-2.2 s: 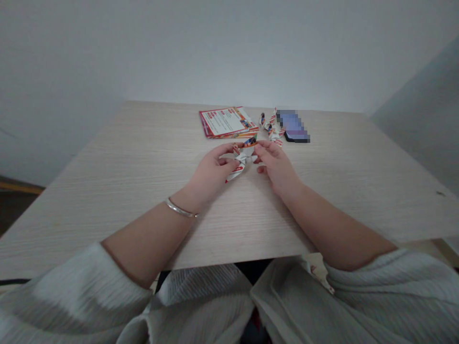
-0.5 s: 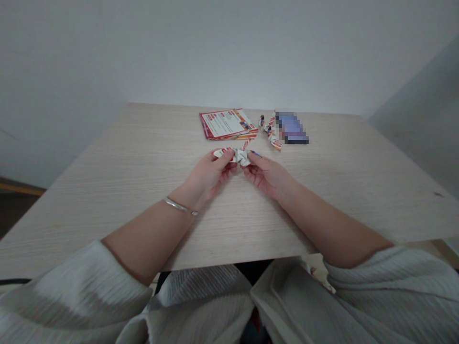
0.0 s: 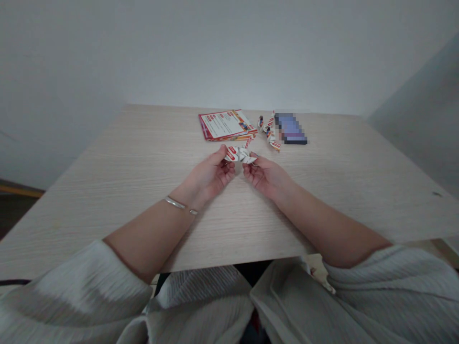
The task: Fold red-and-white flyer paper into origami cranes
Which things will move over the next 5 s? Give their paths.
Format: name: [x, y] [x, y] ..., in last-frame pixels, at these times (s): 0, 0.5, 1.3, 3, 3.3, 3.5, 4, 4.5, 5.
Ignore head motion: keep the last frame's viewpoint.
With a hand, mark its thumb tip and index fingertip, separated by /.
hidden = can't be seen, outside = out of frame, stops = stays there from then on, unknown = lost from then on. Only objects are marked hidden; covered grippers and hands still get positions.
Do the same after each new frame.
red-and-white paper crane: [240, 155] [242, 144] [250, 150] [272, 136] stops
red-and-white flyer sheet: [224, 123] [224, 123] [224, 123] [224, 123] [223, 125] [222, 127] [227, 135] [235, 153] [241, 148]
left hand: [232, 138]/[233, 149] [231, 150]/[230, 152] [242, 160]/[242, 164] [222, 149]/[223, 135] unknown

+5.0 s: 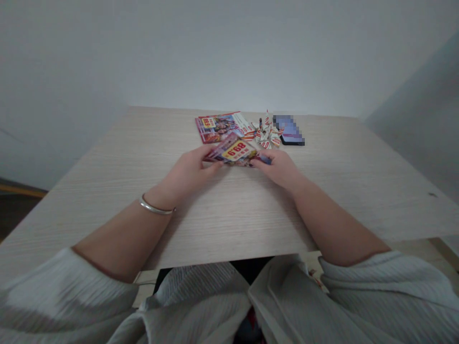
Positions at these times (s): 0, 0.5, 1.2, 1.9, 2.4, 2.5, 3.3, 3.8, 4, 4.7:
red-and-white flyer sheet: [235, 152] [233, 160] [235, 171] [233, 169] [238, 157] [237, 159] [228, 169] stops
left hand: [224, 164]/[226, 153] [210, 150]/[207, 134] [227, 186]/[229, 169] [225, 177]/[227, 164] unknown
right hand: [251, 162]/[249, 165] [255, 153]/[255, 143] [260, 166]/[250, 161] [247, 179]/[239, 180] [254, 162]/[253, 169] [252, 164]/[252, 172] [243, 169]/[244, 175] [242, 165]/[244, 168] [241, 165]/[244, 163] [240, 161]/[236, 160]

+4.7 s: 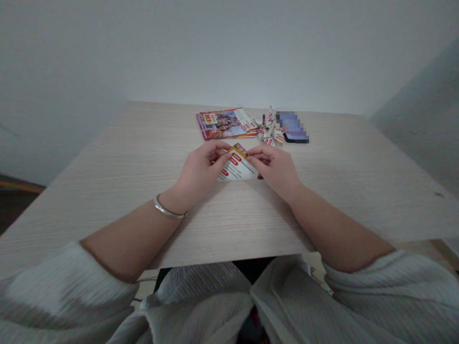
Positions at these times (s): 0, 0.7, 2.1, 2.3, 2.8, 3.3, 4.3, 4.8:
red-and-white flyer sheet: [237, 165] [239, 169] [241, 171] [242, 173] [246, 175] [247, 175] [248, 172] [248, 170]
left hand: [231, 156]/[232, 152] [234, 159]/[237, 154] [234, 161]/[240, 156] [235, 162]/[239, 157] [242, 172]/[241, 167] [246, 185]/[248, 171] [246, 197]/[249, 175] [250, 202]/[259, 182]
right hand: [246, 159]/[241, 158] [245, 156]/[241, 158] [245, 155]/[247, 161] [245, 157]/[246, 163] [245, 159]/[247, 166] [248, 160]/[248, 166] [252, 156]/[252, 161] [253, 155]/[254, 159]

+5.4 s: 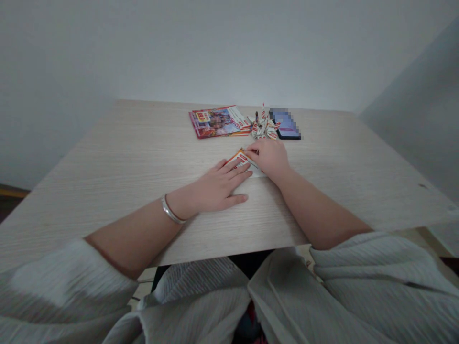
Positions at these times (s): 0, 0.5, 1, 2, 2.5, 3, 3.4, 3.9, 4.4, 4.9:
red-and-white flyer sheet: [242, 164] [242, 165] [241, 165] [234, 159] [236, 159] [236, 160] [237, 159] [238, 158] [234, 157] [234, 155]
left hand: [247, 198]/[250, 173] [248, 201]/[252, 172] [246, 199]/[251, 176] [247, 192]/[247, 166] [237, 183]/[237, 173] unknown
right hand: [246, 150]/[247, 154] [255, 171]/[256, 168] [263, 177]/[266, 175] [253, 156]/[251, 155] [254, 153]/[250, 155] [255, 155]/[252, 156] [255, 155]/[253, 156] [252, 157]/[250, 159] [244, 165]/[241, 166] [239, 161]/[236, 160]

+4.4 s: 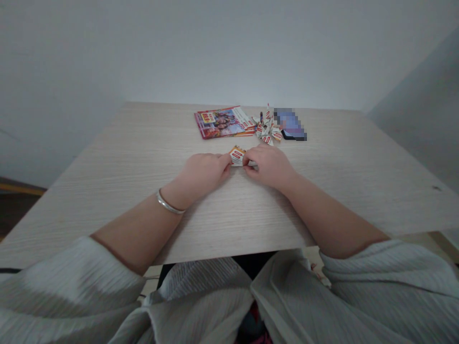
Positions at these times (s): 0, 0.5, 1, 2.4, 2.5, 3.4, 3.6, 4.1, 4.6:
red-and-white flyer sheet: [237, 158] [238, 155] [238, 157] [238, 153] [237, 154] [247, 155] [248, 156] [242, 157] [242, 153]
left hand: [228, 167]/[222, 166] [234, 160]/[231, 164] [228, 159]/[225, 165] [225, 157]/[226, 163] [228, 158]/[227, 164] [211, 157]/[212, 158] [205, 156]/[207, 157] [221, 153]/[223, 156] [238, 167]/[236, 155]
right hand: [247, 166]/[245, 166] [242, 162]/[239, 161] [250, 161]/[247, 162] [243, 156]/[242, 161] [243, 156]/[241, 161] [263, 160]/[260, 162] [265, 159]/[262, 162] [259, 159]/[257, 163] [251, 159]/[250, 146]

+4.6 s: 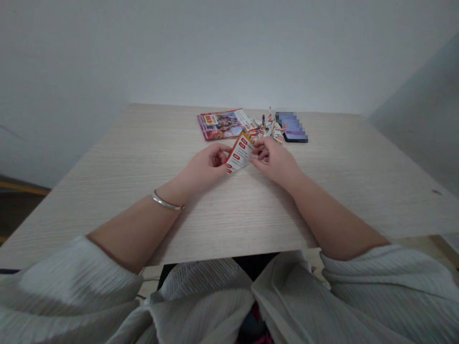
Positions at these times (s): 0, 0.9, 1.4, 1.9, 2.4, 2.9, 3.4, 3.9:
red-and-white flyer sheet: [241, 154] [241, 155] [240, 156] [230, 158] [227, 165] [232, 168] [233, 166] [233, 163]
left hand: [237, 167]/[235, 156] [239, 174]/[238, 155] [234, 167]/[235, 146] [224, 163]/[207, 123] [218, 157]/[199, 118] [219, 165]/[230, 162] [226, 173]/[236, 163] [229, 184]/[231, 168]
right hand: [250, 160]/[250, 147] [240, 165]/[240, 135] [248, 162]/[244, 134] [248, 174]/[236, 165] [240, 181]/[229, 168] [240, 190]/[230, 173] [248, 174]/[235, 175] [255, 169]/[249, 171]

